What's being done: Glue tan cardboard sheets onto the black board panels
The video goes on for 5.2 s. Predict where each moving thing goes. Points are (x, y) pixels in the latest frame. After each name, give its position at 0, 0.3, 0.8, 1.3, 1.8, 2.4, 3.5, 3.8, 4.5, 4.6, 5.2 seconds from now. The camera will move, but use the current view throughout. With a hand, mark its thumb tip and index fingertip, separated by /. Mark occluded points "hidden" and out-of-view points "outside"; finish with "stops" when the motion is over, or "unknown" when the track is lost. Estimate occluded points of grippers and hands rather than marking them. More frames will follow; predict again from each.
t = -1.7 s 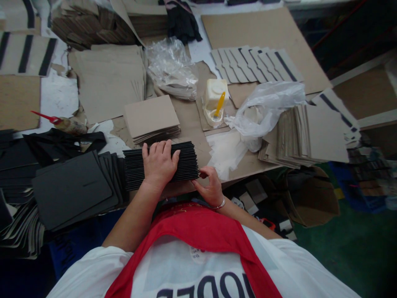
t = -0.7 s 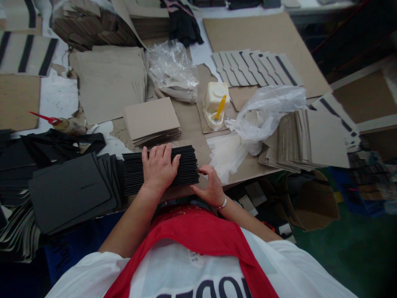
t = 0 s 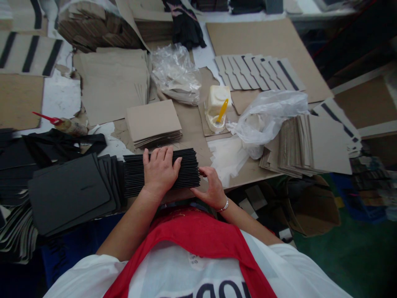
left hand: (180, 159)/(174, 146) (181, 160)/(174, 147) (181, 159)/(174, 146) (181, 159)/(174, 145) (180, 158)/(174, 144) (180, 157)/(173, 143) (180, 156)/(173, 142) (180, 156)/(173, 143) (171, 172)/(166, 146) (157, 188)/(156, 150) (133, 204)/(119, 158)
right hand: (192, 188)/(199, 169) (193, 187)/(200, 168) (195, 179)/(199, 164) (195, 173)/(198, 162) (194, 170)/(197, 158) (194, 167)/(198, 154) (193, 159)/(195, 148) (193, 159)/(195, 148) (182, 182)/(175, 151) (182, 183)/(174, 152) (182, 185)/(174, 155)

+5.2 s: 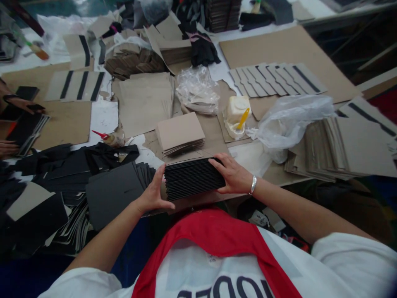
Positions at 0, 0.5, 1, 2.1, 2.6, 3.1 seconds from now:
stack of black panels with cardboard glued on: (194, 178) (195, 179) (195, 181) (193, 188) (208, 169) (309, 241)
left hand: (173, 206)/(163, 166) (177, 197)/(160, 169) (178, 197)/(165, 169) unknown
right hand: (216, 188)/(208, 162) (221, 194)/(212, 164) (229, 196)/(228, 158) (228, 196)/(228, 163) (235, 198)/(237, 161) outside/(361, 255)

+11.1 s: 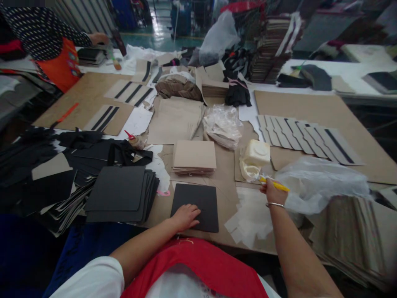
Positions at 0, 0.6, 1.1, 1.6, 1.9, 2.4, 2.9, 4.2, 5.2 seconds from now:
black board panel: (195, 207) (193, 223) stops
yellow glue brush: (273, 184) (183, 150) (207, 136) (222, 148) (233, 157) (225, 169) (234, 200) (220, 199) (218, 198)
tan cardboard sheet: (195, 154) (195, 154) (195, 154) (195, 154) (195, 152) (185, 154) (202, 197) (194, 201) (193, 202)
left hand: (197, 221)/(199, 212) (200, 179)/(199, 167) (200, 177)/(201, 166) (199, 166)/(198, 161) (196, 163)/(196, 162) (182, 171)/(175, 162) (173, 199)/(176, 199) (173, 207)/(171, 210) (173, 207)/(171, 211)
right hand: (268, 179)/(265, 180) (184, 152)/(185, 154) (207, 135)/(206, 137) unknown

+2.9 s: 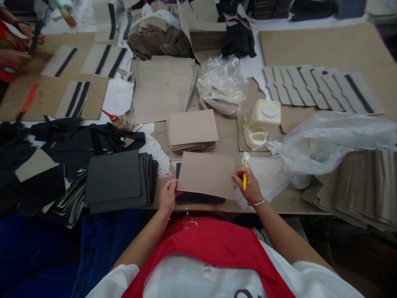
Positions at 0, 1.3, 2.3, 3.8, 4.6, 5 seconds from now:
yellow glue brush: (245, 175) (227, 174) (226, 173) (217, 169) (193, 168) (216, 167)
tan cardboard sheet: (207, 175) (198, 179) stops
left hand: (176, 181)/(179, 180) (177, 188)/(176, 191) (177, 188)/(177, 192) (192, 185)/(192, 170) (190, 196)/(192, 186) (189, 196)/(192, 187)
right hand: (232, 176)/(238, 173) (219, 177)/(222, 177) (218, 177)/(220, 176) (218, 178)/(212, 173) (186, 165)/(189, 166) (211, 165)/(211, 166)

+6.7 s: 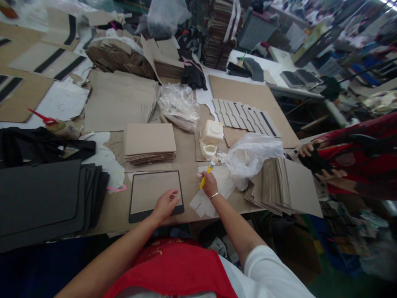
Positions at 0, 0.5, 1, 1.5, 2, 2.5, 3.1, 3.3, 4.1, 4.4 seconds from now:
yellow glue brush: (207, 174) (187, 183) (181, 180) (181, 171) (180, 170) (181, 170) (182, 180) (144, 192) (155, 185) (183, 185)
translucent white strip: (202, 174) (178, 184) (161, 186) (156, 177) (155, 176) (156, 177) (153, 177) (153, 177) hidden hidden
black board panel: (36, 197) (36, 197) (36, 197) (36, 197) (36, 197) (36, 197) (36, 197) (43, 191) (113, 196) (157, 194)
left hand: (178, 197)/(178, 193) (180, 181)/(180, 185) (148, 183)/(150, 184) (137, 179)/(137, 181) (136, 177)/(135, 181) (143, 179)/(141, 174) (104, 199)/(103, 186) outside (61, 222)/(64, 218) (129, 208)/(125, 215)
right hand: (203, 176)/(201, 174) (182, 188)/(180, 186) (174, 186)/(175, 183) (173, 174)/(176, 172) (173, 174)/(176, 171) (171, 176)/(172, 172) (174, 185)/(173, 182) (136, 203)/(132, 199) (142, 188)/(149, 183) (176, 189)/(178, 186)

